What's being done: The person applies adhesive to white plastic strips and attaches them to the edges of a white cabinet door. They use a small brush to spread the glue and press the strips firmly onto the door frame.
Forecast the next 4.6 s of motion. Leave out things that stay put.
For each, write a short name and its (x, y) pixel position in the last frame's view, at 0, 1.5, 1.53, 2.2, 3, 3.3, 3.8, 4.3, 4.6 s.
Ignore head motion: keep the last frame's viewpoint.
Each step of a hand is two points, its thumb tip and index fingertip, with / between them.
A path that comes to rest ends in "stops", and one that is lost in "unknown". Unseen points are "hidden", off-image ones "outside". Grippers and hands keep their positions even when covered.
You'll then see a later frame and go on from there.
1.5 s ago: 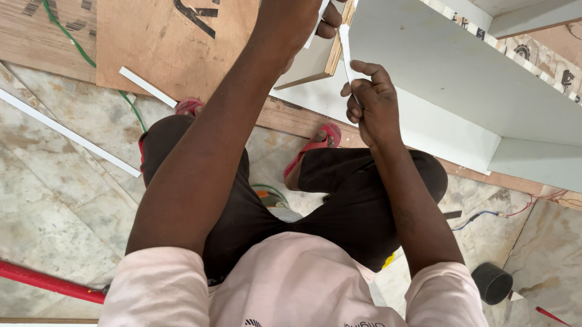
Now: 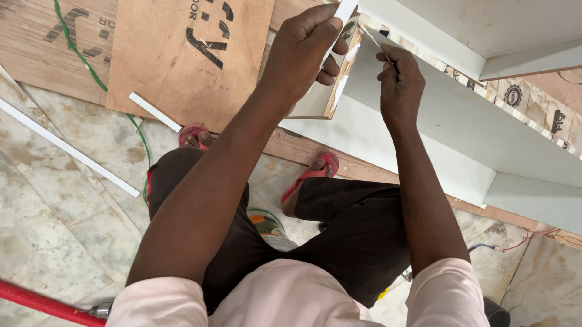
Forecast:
white plastic edge strip: (342, 16) (345, 19) (345, 19) (347, 18) (344, 17) (337, 29) (341, 33) stops
small flat glue spreader: (376, 44) (382, 36) (381, 36) (370, 50) (363, 69) (361, 83) (371, 76) (368, 92) (369, 65)
left hand: (334, 24)/(344, 6) (337, 28)/(347, 14) (337, 28)/(348, 15) (339, 26)/(348, 6) (337, 23)/(349, 10) (337, 19)/(347, 35) stops
right hand: (388, 64)/(383, 48) (395, 56)/(387, 40) (392, 55)/(384, 39) (376, 73)/(373, 53) (382, 84)/(370, 65) (371, 102)/(365, 82) (372, 99)/(373, 78) (379, 110)/(376, 90) (379, 83)/(374, 64)

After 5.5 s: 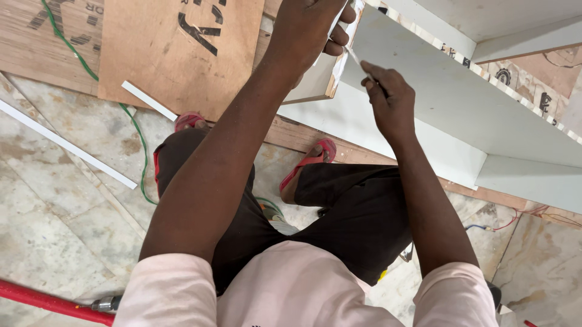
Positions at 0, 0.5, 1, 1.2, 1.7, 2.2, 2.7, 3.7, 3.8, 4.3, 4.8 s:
white plastic edge strip: (340, 13) (331, 22) (332, 24) (334, 19) (340, 6) outside (340, 1) (333, 7) (332, 7) outside outside
small flat glue spreader: (360, 64) (345, 97) (347, 90) (340, 112) (375, 31) (369, 26) (369, 30) (357, 55) (350, 65) (375, 24) (366, 27)
left hand: outside/(348, 11) outside/(348, 11) outside/(346, 12) outside/(344, 12) outside/(344, 9) outside outside/(346, 3) outside/(343, 6) outside/(341, 8) outside/(345, 1) outside
right hand: (368, 83)/(365, 65) (348, 118)/(350, 99) (359, 108)/(353, 92) (355, 125)/(348, 109) (376, 54)/(379, 31) (380, 49)/(376, 29) (382, 50)/(376, 32) (373, 71)/(364, 56) (368, 80)/(357, 66) (378, 48)/(379, 26) (387, 44)/(379, 27)

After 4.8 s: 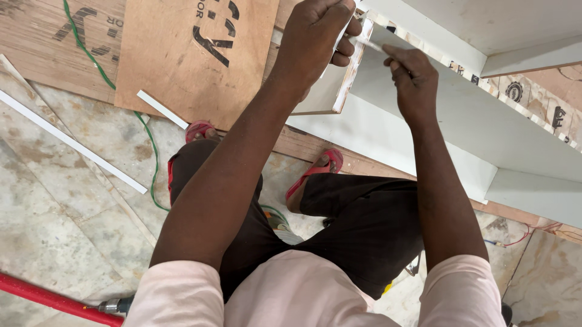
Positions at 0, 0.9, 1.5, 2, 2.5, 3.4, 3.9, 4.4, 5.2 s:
white plastic edge strip: (349, 18) (347, 8) (348, 22) (332, 52) (333, 53) (336, 49) (341, 42) (400, 70) (401, 77)
small flat glue spreader: (374, 46) (368, 41) (368, 53) (358, 96) (364, 128) (362, 102) (362, 116) (456, 48) (477, 81)
left hand: (347, 5)/(356, 23) (344, 5)/(356, 4) (348, 7)/(353, 24) (342, 16)/(348, 39) (343, 19)/(347, 40) (347, 18)/(350, 35) (350, 20)/(353, 35) (387, 77)/(407, 61) (385, 87)/(408, 72)
right hand: (394, 62)/(386, 46) (362, 56)/(361, 50) (360, 71)/(361, 68) (359, 111)/(363, 108) (370, 138)/(374, 133) (375, 117)/(369, 106) (373, 125)/(368, 114) (446, 84)/(454, 60) (472, 99)/(488, 91)

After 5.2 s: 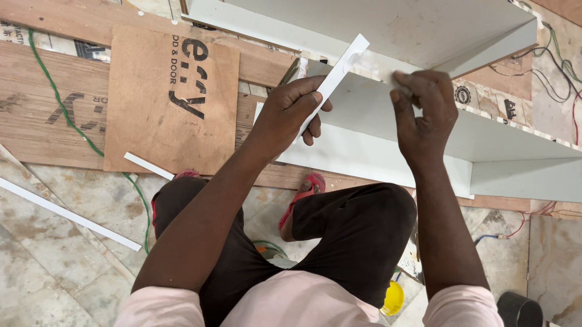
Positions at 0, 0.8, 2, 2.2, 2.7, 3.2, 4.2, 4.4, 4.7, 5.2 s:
white plastic edge strip: (329, 85) (327, 86) (329, 83) (331, 84) (336, 78) (336, 74) (344, 71) (342, 71) (345, 75) (349, 64)
small flat glue spreader: (387, 74) (394, 46) (383, 61) (380, 64) (367, 75) (370, 88) (357, 89) (365, 91) (364, 76) (366, 65)
left hand: (318, 95)/(334, 81) (316, 98)/(331, 85) (317, 94)/(328, 91) (318, 94)/(330, 90) (318, 96)/(332, 88) (311, 96)/(330, 78) (317, 94)/(334, 84) (314, 96)/(331, 88) (318, 98)/(331, 94) (313, 96)/(325, 89)
right hand: (390, 89)/(396, 79) (397, 71)/(405, 59) (392, 87)/(390, 72) (385, 88)/(383, 73) (369, 98)/(369, 82) (375, 108)/(378, 94) (358, 110)/(365, 98) (372, 114)/(374, 101) (367, 101)/(370, 88) (366, 96)/(372, 79)

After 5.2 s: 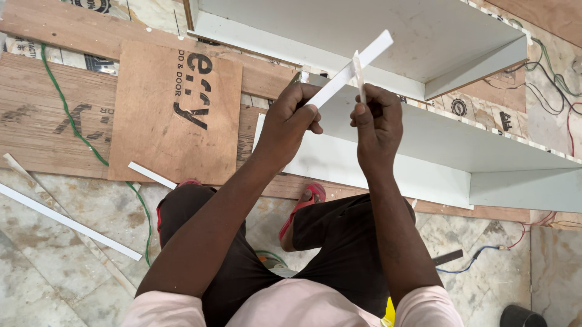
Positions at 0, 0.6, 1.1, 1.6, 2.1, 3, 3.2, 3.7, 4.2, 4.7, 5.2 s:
white plastic edge strip: (344, 77) (338, 74) (345, 75) (347, 73) (351, 75) (353, 69) (354, 64) (352, 66) (355, 61) (357, 59) (363, 64)
small flat glue spreader: (360, 78) (346, 100) (342, 87) (345, 103) (360, 100) (360, 82) (350, 106) (346, 85) (352, 103) (348, 87) (398, 62)
left hand: (311, 106)/(323, 100) (308, 101)/(316, 92) (319, 105)/(324, 98) (322, 104)/(322, 99) (324, 106)/(323, 100) (322, 106)/(330, 97) (321, 103)/(325, 100) (323, 103)/(322, 104) (323, 104)/(323, 103) (327, 104)/(323, 104) (327, 106)/(324, 108)
right hand: (360, 106)/(366, 90) (354, 121)/(360, 109) (351, 112)/(351, 100) (351, 123)/(355, 111) (365, 115)/(366, 101) (360, 107)/(367, 94) (360, 123)/(364, 112) (352, 111)/(355, 98) (357, 123)/(360, 110) (355, 115)/(358, 102) (394, 93)/(397, 76)

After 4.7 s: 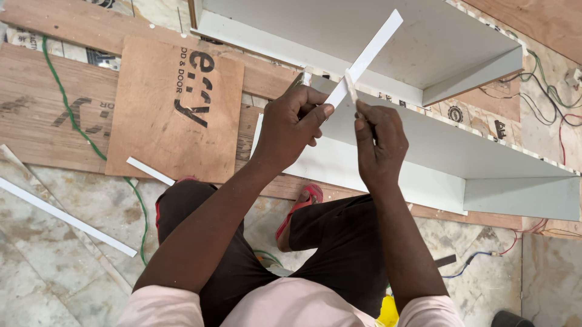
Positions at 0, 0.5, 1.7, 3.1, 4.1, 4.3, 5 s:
white plastic edge strip: (361, 64) (367, 68) (371, 66) (369, 75) (361, 68) (354, 64) (353, 61)
small flat glue spreader: (352, 91) (401, 68) (352, 91) (380, 68) (369, 81) (356, 94) (342, 93)
right hand: (357, 118)/(361, 105) (397, 97)/(399, 82) (365, 116)/(367, 101) (397, 93)/(394, 82) (371, 106)/(373, 88) (358, 118)/(364, 102) (353, 116)/(353, 101)

